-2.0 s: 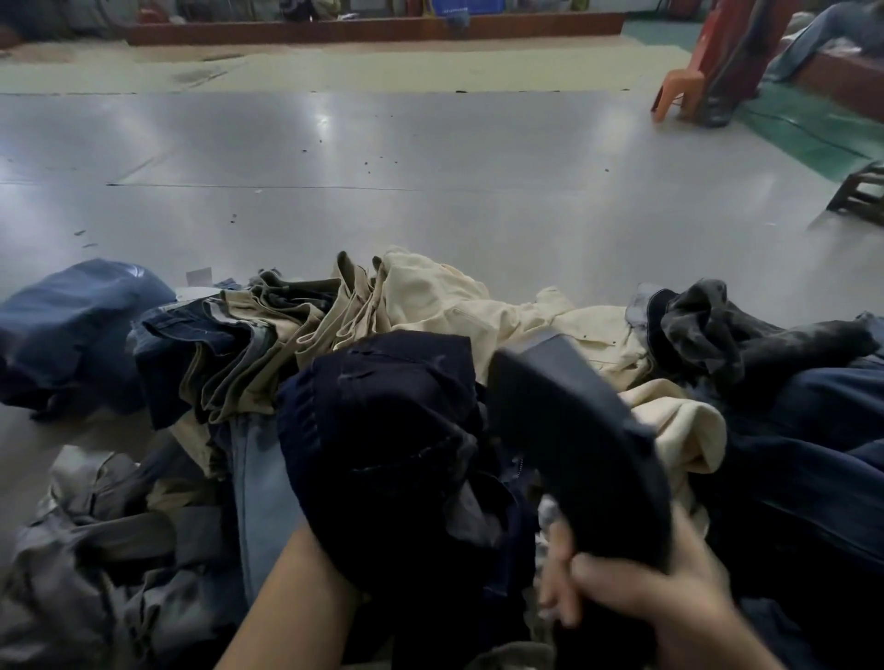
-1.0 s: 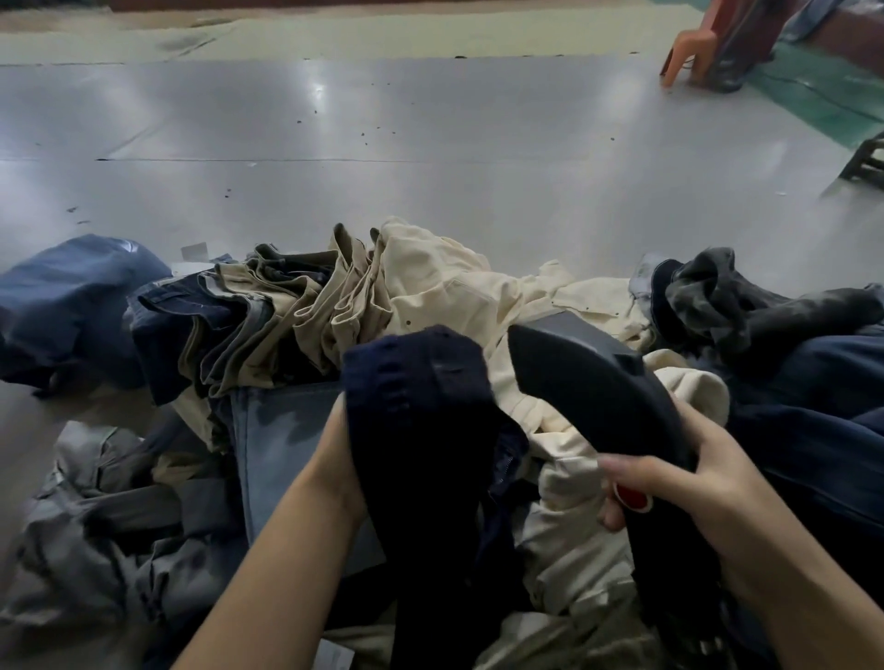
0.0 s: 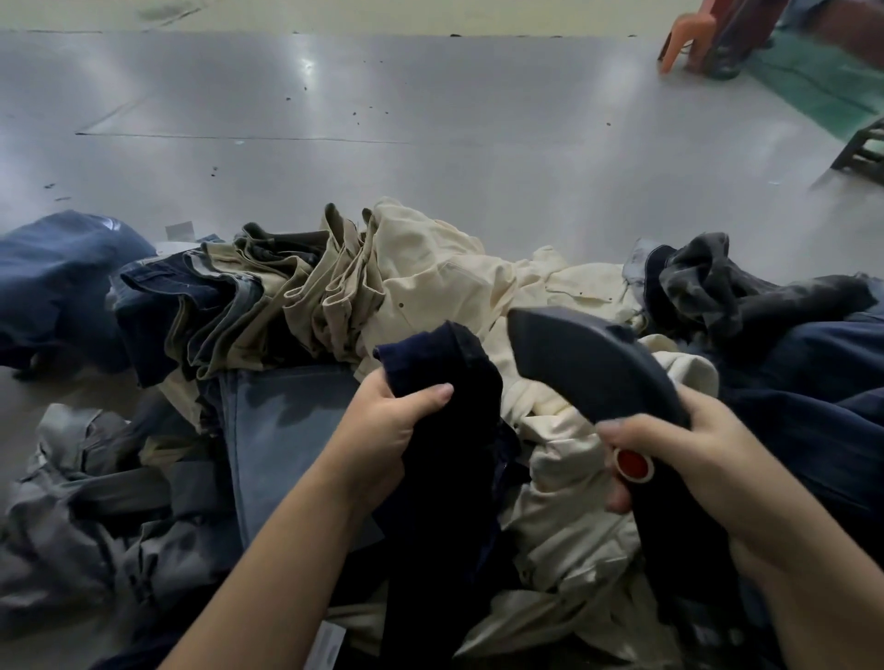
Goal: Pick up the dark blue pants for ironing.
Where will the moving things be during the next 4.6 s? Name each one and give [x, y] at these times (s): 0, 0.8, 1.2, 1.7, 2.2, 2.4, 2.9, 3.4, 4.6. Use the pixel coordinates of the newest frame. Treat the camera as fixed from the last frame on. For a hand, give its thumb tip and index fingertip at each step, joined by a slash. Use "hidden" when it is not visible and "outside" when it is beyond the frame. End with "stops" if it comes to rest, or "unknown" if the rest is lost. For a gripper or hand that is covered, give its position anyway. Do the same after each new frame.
dark navy pants: [442, 477] [478, 466] [463, 468] [465, 485] [447, 504] [432, 426] [479, 496] [449, 471] [464, 483]
black handheld steamer with hose: [622, 394] [656, 376] [658, 382] [597, 414] [629, 386] [637, 380] [648, 369] [637, 381] [579, 417]
left hand: [456, 389]/[464, 365] [370, 328]/[473, 354] [449, 387]/[466, 362] [474, 430]/[494, 380] [417, 372]/[456, 388] [336, 328]/[407, 322] [471, 374]/[513, 399] [369, 347]/[446, 359] [472, 448]/[485, 413]
right hand: [580, 464]/[600, 433] [613, 396]/[632, 400] [626, 441]/[635, 428] [558, 459]/[570, 445] [592, 415]/[608, 423] [602, 411]/[615, 415] [611, 426]/[630, 429] [587, 442]/[621, 435] [546, 453]/[561, 454]

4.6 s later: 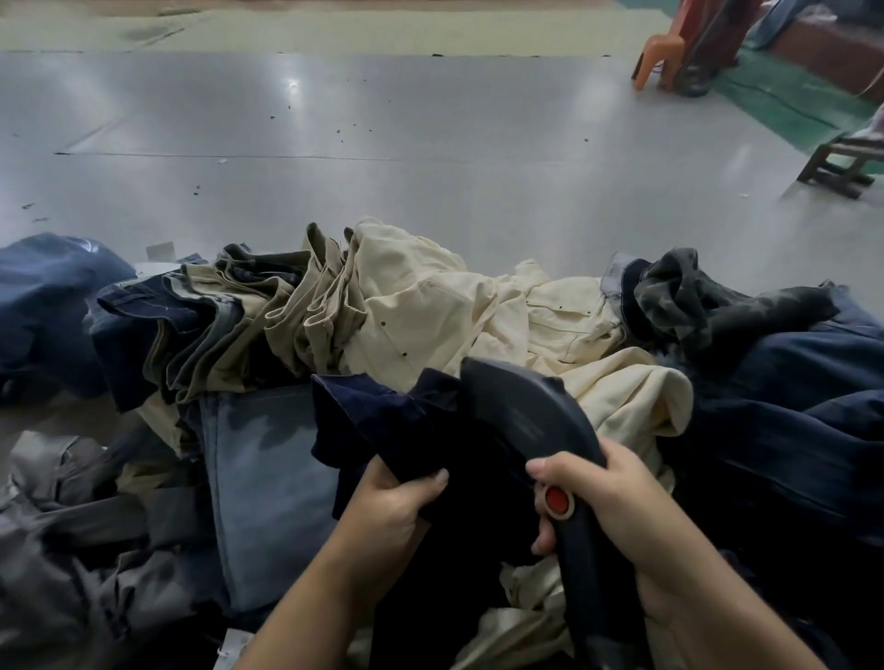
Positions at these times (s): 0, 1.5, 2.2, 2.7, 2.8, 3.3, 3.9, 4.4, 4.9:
dark navy pants: [442, 504] [448, 508] [434, 532] [436, 501] [431, 510] [447, 525] [437, 540] [378, 498] [376, 515]
black handheld steamer with hose: [552, 435] [544, 452] [587, 404] [584, 426] [562, 454] [565, 416] [517, 437] [552, 419] [518, 454]
left hand: [449, 469]/[461, 434] [425, 406]/[439, 393] [422, 433]/[443, 449] [357, 385]/[374, 388] [362, 385]/[385, 387] [423, 410]/[468, 427] [418, 400]/[461, 403] [281, 407]/[248, 389] [369, 488]/[359, 509]
right hand: [521, 472]/[536, 472] [504, 489]/[515, 475] [551, 430]/[570, 439] [560, 497]/[563, 476] [547, 528]/[530, 485] [544, 475]/[547, 460] [502, 482]/[494, 460] [522, 463]/[534, 449] [501, 497]/[503, 487]

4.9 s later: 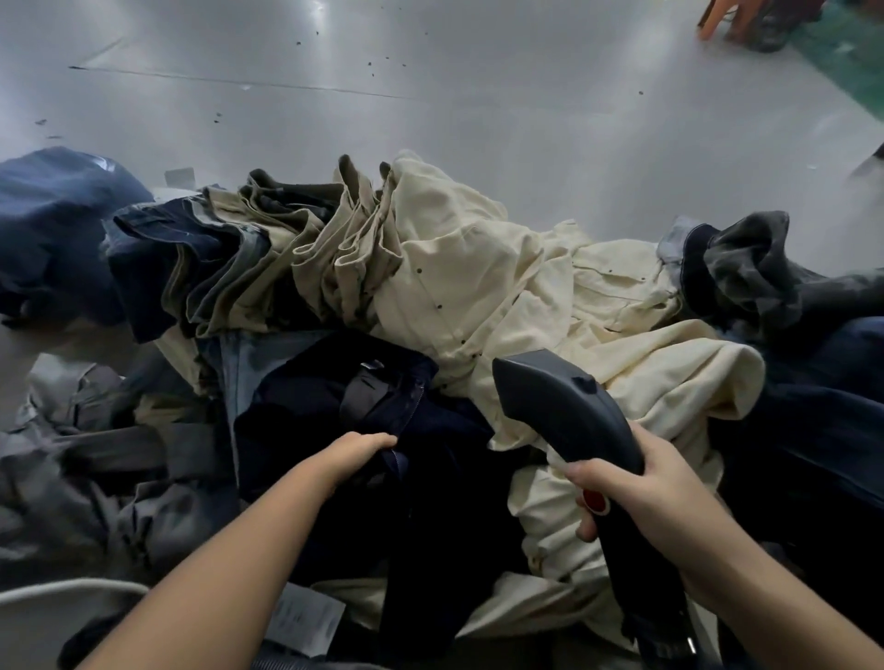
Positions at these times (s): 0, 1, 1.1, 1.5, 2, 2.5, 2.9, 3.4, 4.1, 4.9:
dark navy pants: [401, 470] [436, 381] [438, 372] [434, 356] [438, 364] [456, 442] [479, 452] [478, 458] [465, 452] [429, 379]
black handheld steamer with hose: [587, 421] [720, 379] [710, 383] [705, 377] [758, 357] [663, 428] [682, 370] [679, 378] [642, 388] [697, 369]
left hand: [396, 442]/[383, 462] [454, 359]/[462, 348] [446, 399]/[449, 390] [488, 370]/[453, 339] [531, 321]/[532, 339] [477, 294]/[516, 330] [499, 318]/[535, 354] [493, 318]/[515, 348] [440, 295]/[488, 322] [463, 397]/[448, 396]
right hand: [563, 467]/[566, 457] [672, 466]/[684, 438] [655, 457]/[670, 432] [639, 465]/[656, 453] [722, 419]/[727, 422] [635, 533]/[617, 451] [632, 408]/[639, 409] [626, 419]/[640, 418] [608, 418]/[614, 414] [654, 414]/[665, 399]

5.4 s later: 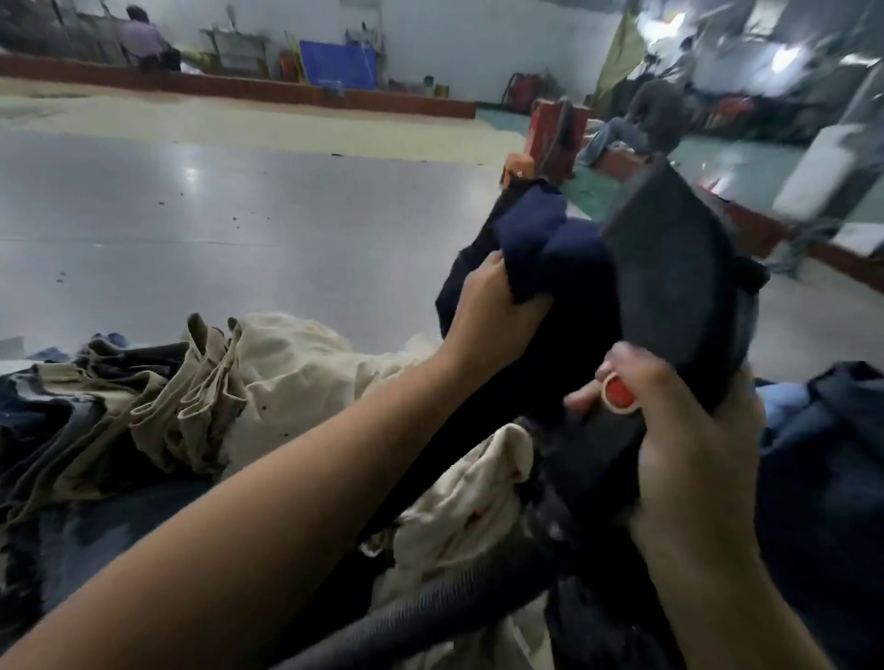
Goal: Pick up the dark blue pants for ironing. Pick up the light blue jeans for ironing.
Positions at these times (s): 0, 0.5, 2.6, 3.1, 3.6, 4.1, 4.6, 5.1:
dark navy pants: [532, 318] [569, 443] [489, 435] stops
light blue jeans: [117, 539] [117, 539] [248, 415] [256, 404] [249, 439] [258, 432] [258, 425] [245, 423]
black handheld steamer with hose: [677, 304] [645, 368] [444, 448] [411, 447] [378, 446] [347, 420] [350, 413] [386, 412]
left hand: [536, 289]/[534, 280] [522, 460]/[522, 457] [217, 456]/[175, 429] [248, 414]/[236, 420] [244, 420]/[256, 400] [292, 492]/[301, 479] [275, 453]/[255, 387] [243, 399]/[262, 401]
right hand: [614, 346]/[616, 335] [619, 380]/[626, 379] [422, 504]/[421, 466] unknown

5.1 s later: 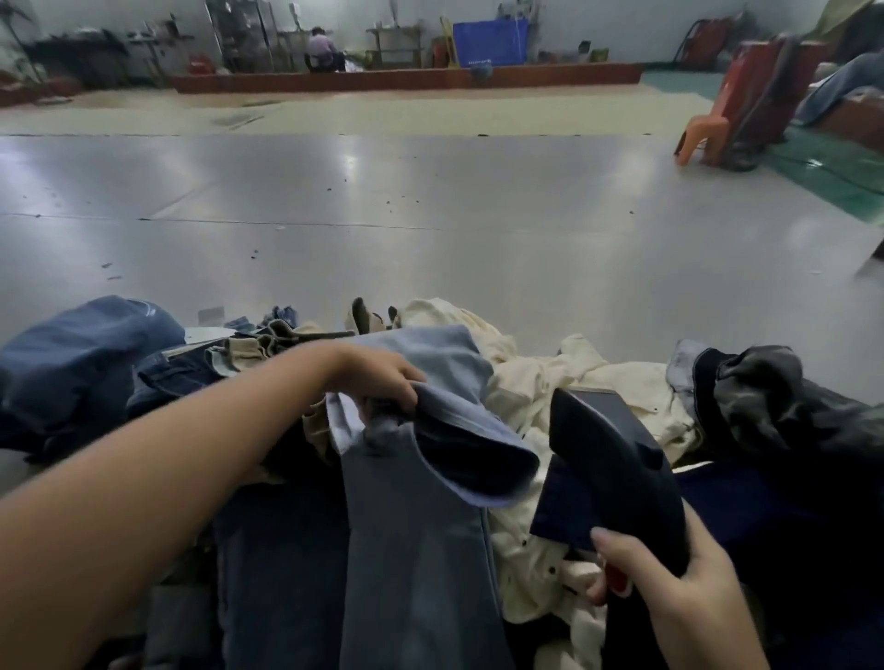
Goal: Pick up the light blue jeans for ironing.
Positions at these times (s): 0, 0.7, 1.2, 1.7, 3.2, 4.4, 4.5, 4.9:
light blue jeans: [421, 463] [438, 469] [438, 501] [481, 536] [409, 605] [411, 640] [414, 642] [421, 630]
black handheld steamer with hose: [624, 483] [686, 483] [691, 476] [617, 464] [574, 557] [544, 594] [537, 565] [537, 469]
left hand: [406, 411]/[427, 416] [491, 409]/[491, 349] [548, 482]/[514, 447] [452, 472]/[518, 488] [351, 548]/[377, 528] [348, 531]/[396, 535] [356, 536]/[403, 539] [392, 525]/[452, 526]
right hand: [584, 544]/[593, 502] [637, 542]/[652, 495] [646, 537]/[665, 527] [551, 531]/[594, 448] outside/[542, 559] outside/[506, 592] [540, 665]/[509, 576] [472, 527]/[521, 444]

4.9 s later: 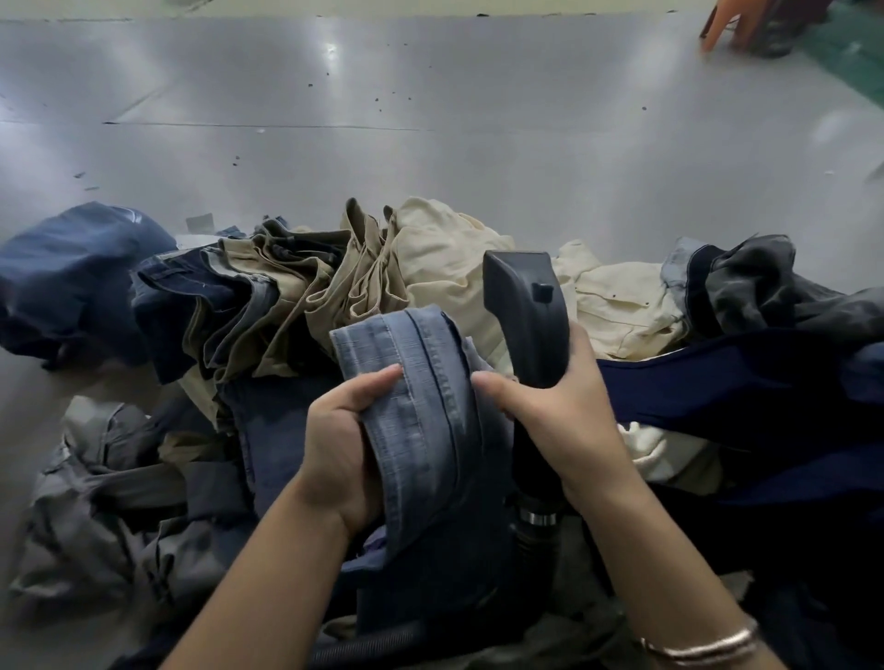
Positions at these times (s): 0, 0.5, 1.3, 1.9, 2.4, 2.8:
light blue jeans: [428, 456] [447, 459] [483, 420] [485, 439] [438, 439] [459, 439]
black handheld steamer with hose: [532, 329] [573, 330] [639, 311] [593, 334] [555, 433] [598, 387]
left hand: [400, 374]/[454, 375] [418, 384]/[468, 390] [495, 451]/[505, 403] [507, 427]/[538, 424] [437, 371]/[444, 363] [446, 383]/[458, 369]
right hand: [472, 376]/[518, 311] [528, 388]/[532, 354] [614, 349]/[572, 322] [550, 374]/[549, 364] [538, 508]/[523, 438] [571, 450]/[565, 398]

